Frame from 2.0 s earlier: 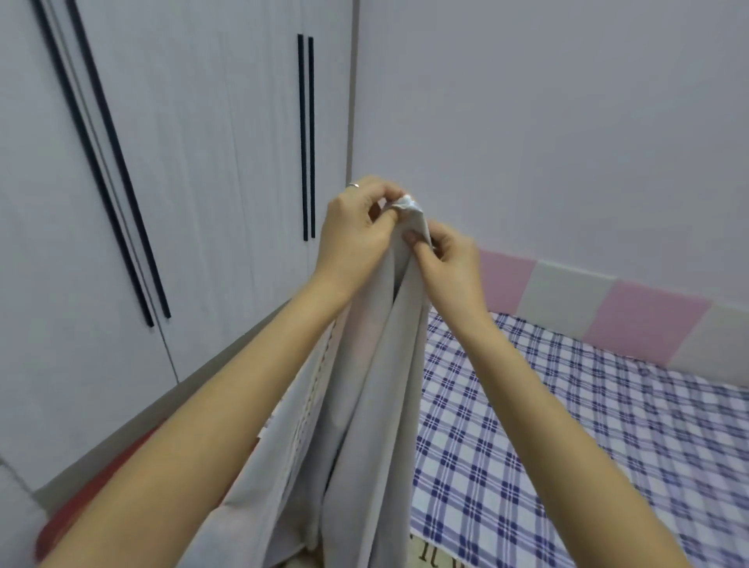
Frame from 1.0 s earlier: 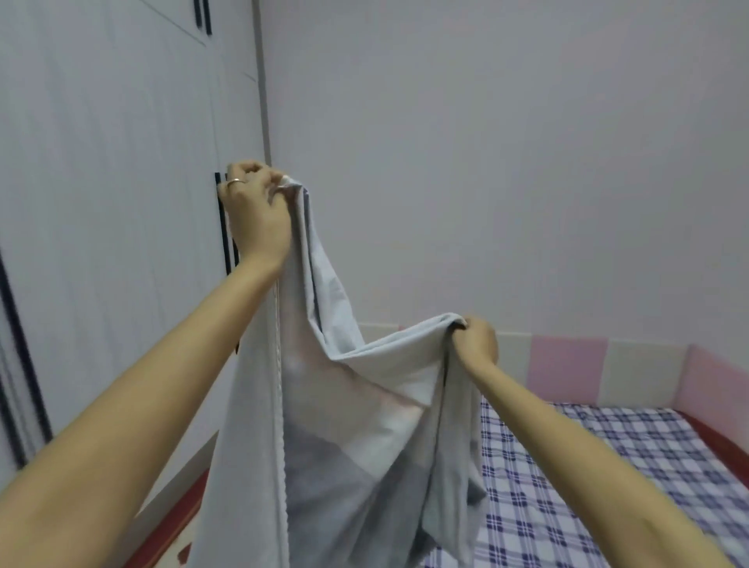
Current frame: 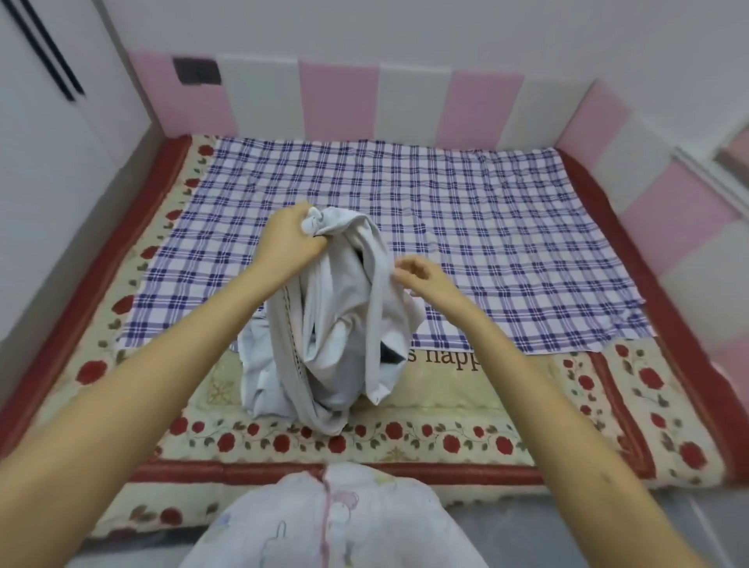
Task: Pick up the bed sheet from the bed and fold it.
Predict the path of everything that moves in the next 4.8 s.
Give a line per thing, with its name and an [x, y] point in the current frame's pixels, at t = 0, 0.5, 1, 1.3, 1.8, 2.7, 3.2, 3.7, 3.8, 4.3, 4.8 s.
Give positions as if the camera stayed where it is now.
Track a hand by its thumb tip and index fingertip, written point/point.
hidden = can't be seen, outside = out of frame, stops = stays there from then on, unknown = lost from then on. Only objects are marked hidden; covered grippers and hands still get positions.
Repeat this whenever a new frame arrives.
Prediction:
light blue-grey striped bed sheet: [328, 322] [315, 330] [328, 333] [319, 343] [322, 341] [340, 331] [326, 384] [382, 76] outside outside [351, 271]
left hand: [320, 234]/[316, 236] [278, 251]/[273, 251] [244, 288]/[244, 290] [229, 293]/[233, 293] [239, 301]/[241, 297] [281, 252]/[274, 250] [245, 460]/[241, 450] outside outside outside [253, 286]/[229, 283]
right hand: [390, 276]/[392, 270] [371, 385]/[365, 379] [490, 236]/[489, 230] [479, 273]/[472, 276] [476, 243]/[466, 232] [485, 251]/[480, 244] [458, 494]/[490, 492] outside outside outside [507, 256]/[508, 268]

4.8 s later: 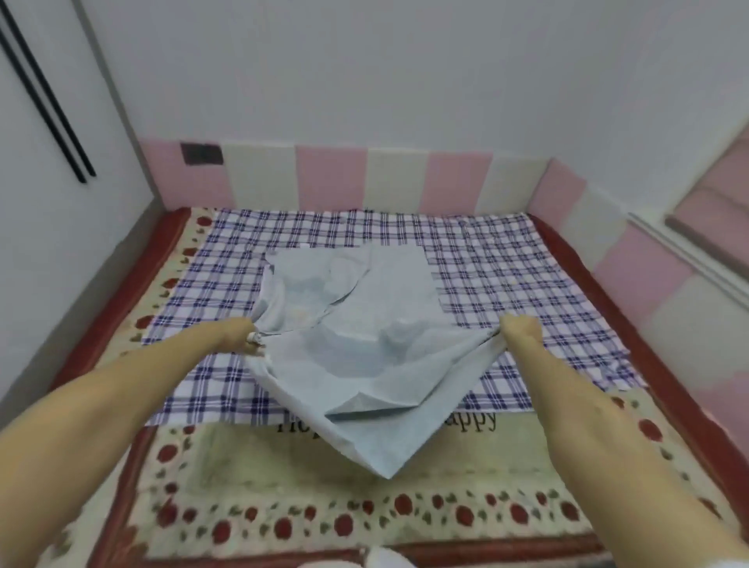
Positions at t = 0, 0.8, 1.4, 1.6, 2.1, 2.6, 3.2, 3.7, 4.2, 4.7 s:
light blue-grey striped bed sheet: [363, 340] [339, 382] [385, 418] [393, 432] [397, 447] [391, 446] [384, 445] [358, 442] [317, 409] [285, 395]
left hand: [268, 359]/[244, 357] [256, 530]/[253, 524] [379, 532]/[387, 516] [379, 517]/[384, 505] [367, 545]/[376, 544] [368, 558]/[372, 552] [344, 555]/[353, 552] [319, 522]/[317, 507] [197, 527]/[183, 510] [194, 513]/[199, 493]
right hand: [506, 320]/[508, 330] [488, 484]/[489, 487] [516, 549]/[509, 533] [518, 545]/[516, 533] [529, 544]/[523, 538] [527, 563]/[519, 548] [477, 546]/[469, 544] [414, 510]/[415, 516] [269, 466]/[261, 453] [221, 430]/[208, 427]

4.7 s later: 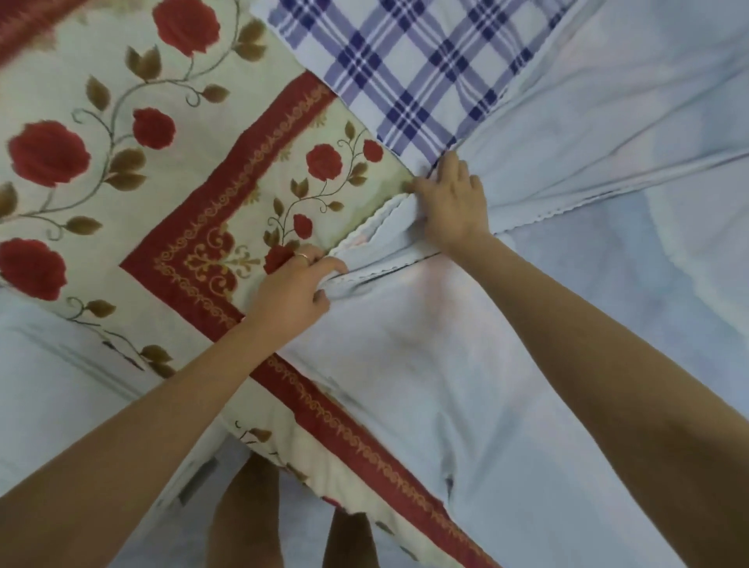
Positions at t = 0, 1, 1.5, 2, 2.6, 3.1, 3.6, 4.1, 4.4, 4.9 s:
light blue-grey striped bed sheet: [609, 269] [605, 277] [593, 291] [570, 291] [555, 286] [570, 277] [533, 285] [531, 274] [523, 280] [523, 297]
left hand: [320, 294]/[341, 271] [288, 295]/[279, 297] [274, 300]/[264, 317] [263, 303]/[254, 321] [260, 301]/[249, 317] [263, 307]/[254, 315] [258, 307]/[248, 315] [252, 297]/[250, 311] [257, 298]/[251, 307] [277, 320]/[261, 321]
right hand: [429, 205]/[412, 176] [432, 258]/[432, 244] [445, 180]/[441, 180] [433, 255]/[424, 233] [425, 187]/[416, 185] [464, 140]/[455, 135] [438, 138]/[426, 133] [360, 192]/[346, 197] [353, 230]/[343, 201] [390, 440]/[392, 431]

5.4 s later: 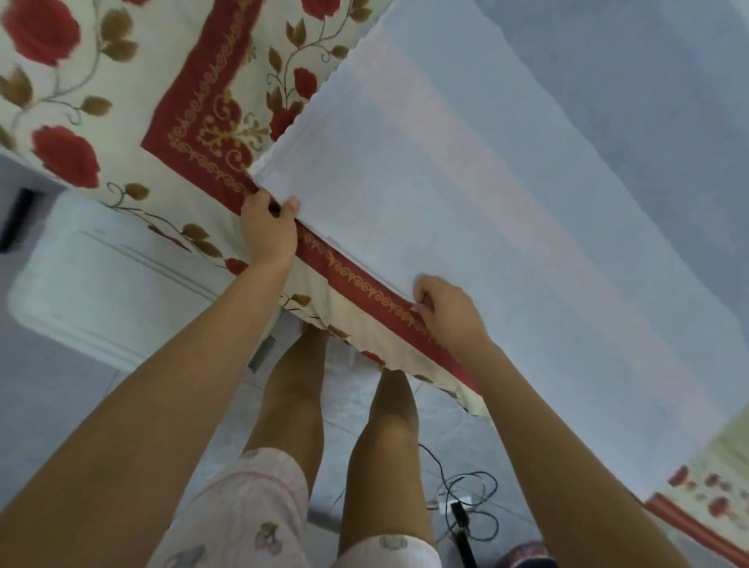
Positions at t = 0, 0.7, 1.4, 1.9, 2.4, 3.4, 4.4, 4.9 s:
light blue-grey striped bed sheet: [550, 176] [554, 179] [528, 196] [520, 203] [504, 206] [631, 99] stops
left hand: [289, 193]/[281, 193] [310, 211]/[300, 208] [414, 312]/[434, 306] [411, 313]/[431, 310] [408, 304]/[416, 313] [547, 417]/[567, 384] [597, 294]/[623, 261] [565, 62]/[578, 1]
right hand: [420, 305]/[424, 306] [408, 295]/[408, 297] [502, 373]/[501, 354] [456, 351]/[478, 342] [498, 363]/[489, 351] [632, 464]/[666, 471] [643, 311]/[659, 279] [632, 97]/[676, 61]

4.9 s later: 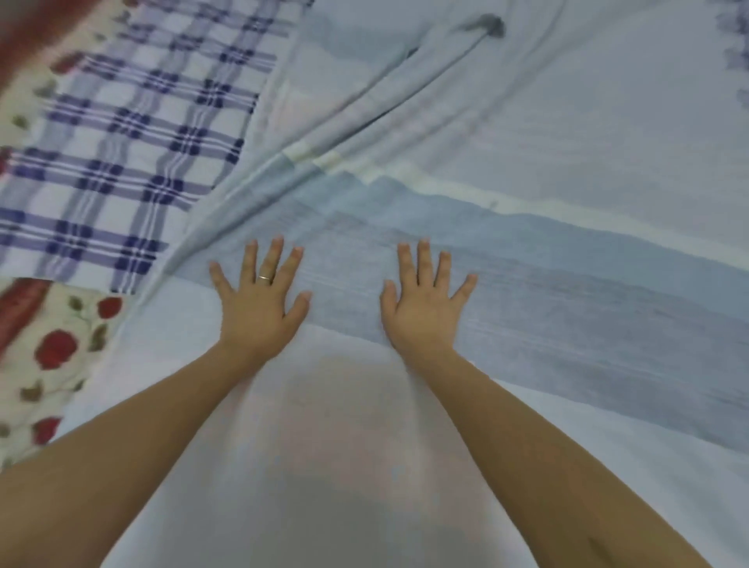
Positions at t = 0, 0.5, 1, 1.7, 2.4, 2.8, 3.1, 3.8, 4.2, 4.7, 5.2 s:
light blue-grey striped bed sheet: [456, 246] [456, 246] [456, 246] [444, 205] [426, 180] [428, 139] [446, 97] [428, 93] [433, 89] [434, 98] [448, 90]
left hand: [305, 291]/[293, 248] [310, 144]/[291, 111] [297, 99]/[277, 94] [292, 50]/[290, 57] [314, 40]/[304, 51] [304, 16]/[297, 12] [297, 11]/[232, 9] [296, 9]/[238, 12] [298, 19]/[237, 4] stops
right hand: [392, 282]/[408, 243] [381, 150]/[408, 121] [392, 140]/[409, 113] [393, 143]/[410, 122] [394, 145]/[408, 124] [391, 146]/[405, 125] [400, 107]/[397, 103] outside outside outside outside

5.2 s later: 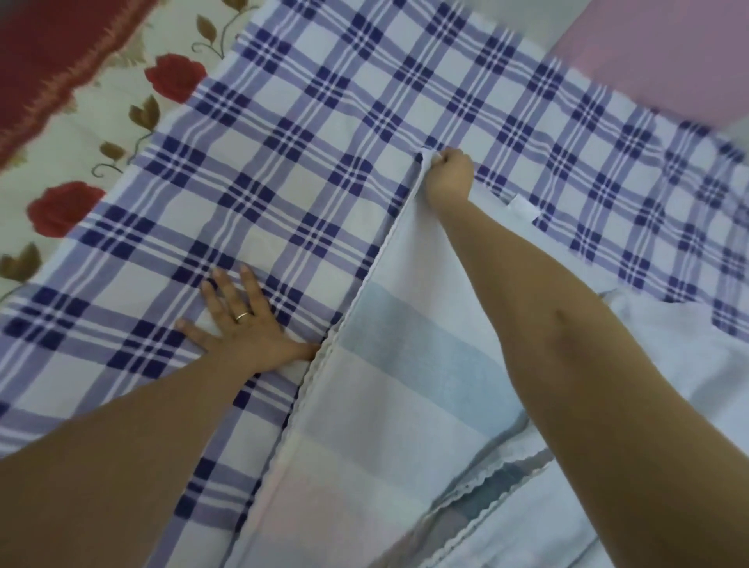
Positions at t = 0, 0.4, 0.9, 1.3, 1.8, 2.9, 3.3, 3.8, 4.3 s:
light blue-grey striped bed sheet: [515, 451] [526, 437] [523, 453] [525, 458] [518, 451] [505, 446] [493, 472] stops
left hand: [340, 345]/[239, 266] [339, 343]/[238, 267] [341, 345]/[240, 266] [343, 343]/[240, 263] [338, 342]/[237, 265] [334, 341]/[241, 266] [332, 341]/[236, 257] [332, 337]/[245, 261] [434, 480]/[426, 435]
right hand: [448, 163]/[437, 166] [463, 164]/[460, 184] [446, 250]/[454, 221] [445, 250]/[452, 245] [451, 199]/[450, 205] [421, 168]/[432, 146] [324, 385]/[344, 348] [549, 511]/[571, 462] [530, 542]/[538, 497]

